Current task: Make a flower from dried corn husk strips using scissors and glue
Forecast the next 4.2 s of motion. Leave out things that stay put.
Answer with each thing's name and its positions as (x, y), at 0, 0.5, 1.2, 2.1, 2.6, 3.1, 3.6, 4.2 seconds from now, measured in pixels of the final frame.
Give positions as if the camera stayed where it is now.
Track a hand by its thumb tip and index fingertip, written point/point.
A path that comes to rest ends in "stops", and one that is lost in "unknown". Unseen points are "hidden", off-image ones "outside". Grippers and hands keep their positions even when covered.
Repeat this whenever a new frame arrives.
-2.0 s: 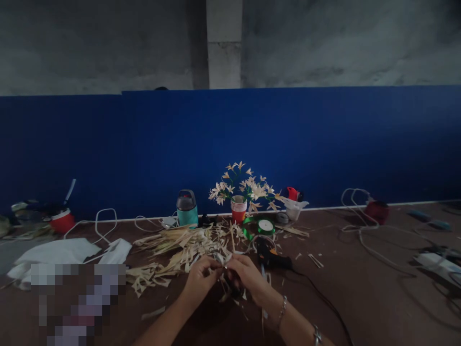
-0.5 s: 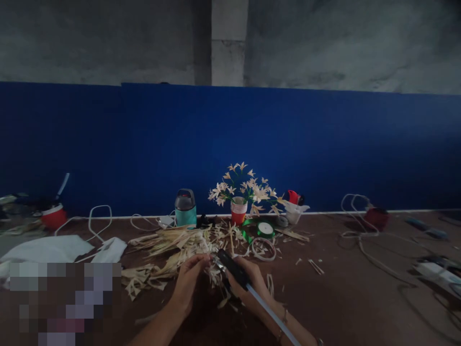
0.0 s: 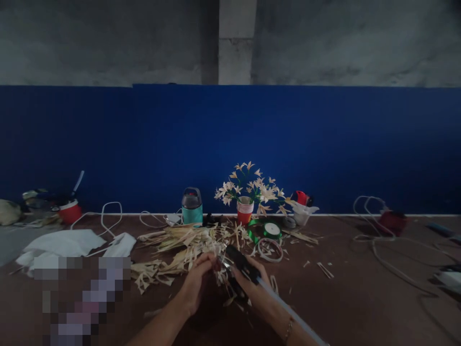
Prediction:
black hot glue gun: (243, 263) (249, 253) (249, 254) (237, 275) stops
corn husk flower: (219, 256) (227, 270) (226, 266) (214, 259) stops
left hand: (219, 259)/(215, 266) (232, 276)/(229, 277) (228, 269)/(226, 272) (214, 260)/(214, 259) stops
right hand: (235, 267)/(237, 262) (234, 270)/(236, 267) (232, 265)/(236, 265) (228, 280)/(227, 278) (228, 280)/(230, 280) (229, 280)/(230, 282) (229, 279)/(231, 284) (231, 279)/(233, 286)

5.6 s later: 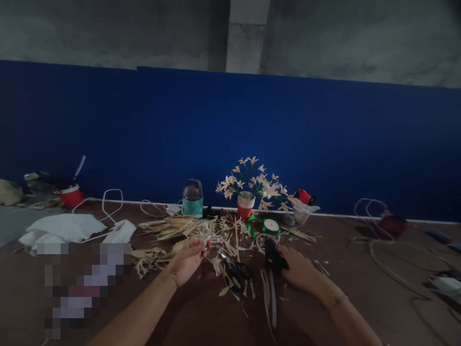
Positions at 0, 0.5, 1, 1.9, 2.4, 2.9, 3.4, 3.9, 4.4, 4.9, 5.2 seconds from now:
left hand: (205, 247)/(203, 248) (206, 249)/(204, 251) (209, 252)/(208, 257) (212, 256)/(211, 257) (211, 256)/(212, 258) (211, 258)/(218, 255) (213, 249)/(213, 244) (214, 248)/(214, 250) (213, 248)/(212, 253) stops
right hand: (290, 269)/(276, 250) (225, 291)/(221, 290) (227, 250)/(221, 254) (221, 248)/(217, 247) (221, 249)/(216, 249) (223, 236)/(223, 253) (223, 239)/(228, 247) (220, 243)/(221, 251) stops

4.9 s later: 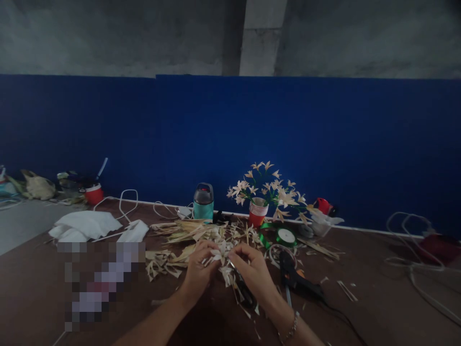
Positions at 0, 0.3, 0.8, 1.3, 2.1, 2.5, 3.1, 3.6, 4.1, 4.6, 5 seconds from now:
corn husk flower: (221, 254) (221, 254) (221, 254) (224, 258) (224, 255) (226, 258) (222, 253) (228, 258) (248, 236) (276, 219) (253, 239)
left hand: (223, 257)/(222, 262) (223, 256)/(221, 262) (223, 258)/(218, 266) (228, 264)/(222, 272) (223, 253)/(220, 257) (234, 268)/(229, 274) (223, 257)/(222, 265) (228, 261)/(225, 267) (222, 251)/(221, 245) unknown
right hand: (230, 253)/(232, 262) (230, 253)/(232, 263) (231, 252)/(232, 259) (228, 255)/(231, 260) (222, 260)/(224, 265) (230, 263)/(232, 267) (238, 254)/(233, 256) (235, 259)/(234, 265) (250, 241)/(251, 248) (281, 223)/(281, 232) (260, 240)/(259, 247)

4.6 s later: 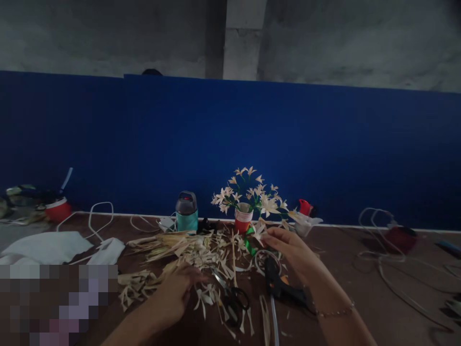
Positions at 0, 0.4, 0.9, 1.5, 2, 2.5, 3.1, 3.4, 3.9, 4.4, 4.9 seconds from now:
corn husk flower: (258, 232) (236, 251) (225, 246) (209, 240) (217, 241) (207, 236) (211, 238) (226, 254) (227, 262) (220, 256) (220, 252)
right hand: (262, 235)/(263, 244) (243, 252)/(243, 260) (227, 260)/(224, 265) (215, 266)/(211, 266) (218, 260)/(217, 255) (242, 237)/(244, 245) unknown

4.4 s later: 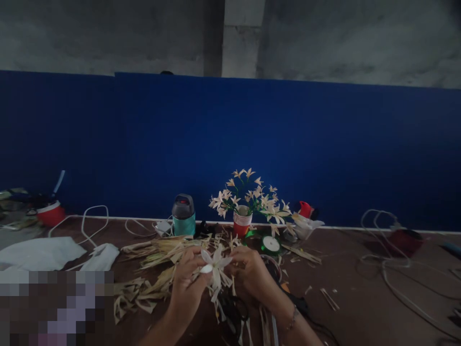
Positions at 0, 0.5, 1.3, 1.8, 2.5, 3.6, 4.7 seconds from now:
black-handled scissors: (231, 308) (231, 308) (231, 308) (231, 308) (231, 308) (231, 308) (270, 290)
corn husk flower: (217, 265) (217, 260) (197, 269) hidden hidden (189, 316) hidden
left hand: (209, 267)/(212, 271) (212, 267)/(212, 267) (188, 281)/(188, 282) (181, 283)/(187, 284) (196, 266)/(203, 272) (200, 255)/(206, 255) (215, 291)/(218, 296)
right hand: (226, 264)/(224, 272) (289, 252)/(285, 256) (285, 254)/(282, 256) (288, 250)/(284, 251) (316, 251)/(314, 259) (260, 287)/(254, 288) (272, 305)/(264, 297)

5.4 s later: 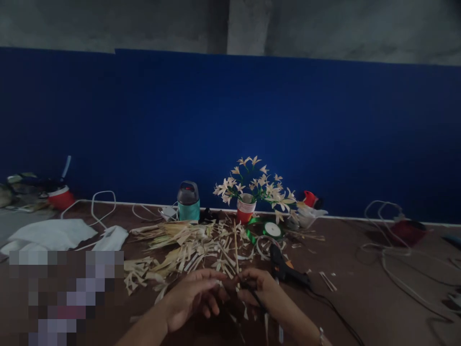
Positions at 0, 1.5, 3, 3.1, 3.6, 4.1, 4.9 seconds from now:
black-handled scissors: (246, 287) (233, 308) (235, 312) (235, 312) (252, 270) (240, 281) (238, 299)
narrow corn husk strip: (227, 284) (219, 291) (221, 290) (220, 290) (224, 293) (230, 310) (218, 280)
left hand: (219, 281)/(224, 280) (222, 289)/(218, 294) (220, 293)/(218, 297) (220, 291)/(216, 294) (227, 294)/(223, 302) (229, 302)/(227, 310) (215, 268)/(212, 276)
right hand: (235, 295)/(235, 284) (228, 325)/(226, 316) (230, 322)/(231, 325) (231, 322)/(231, 322) (237, 273)/(241, 267) (232, 288)/(230, 279) (237, 316)/(234, 305)

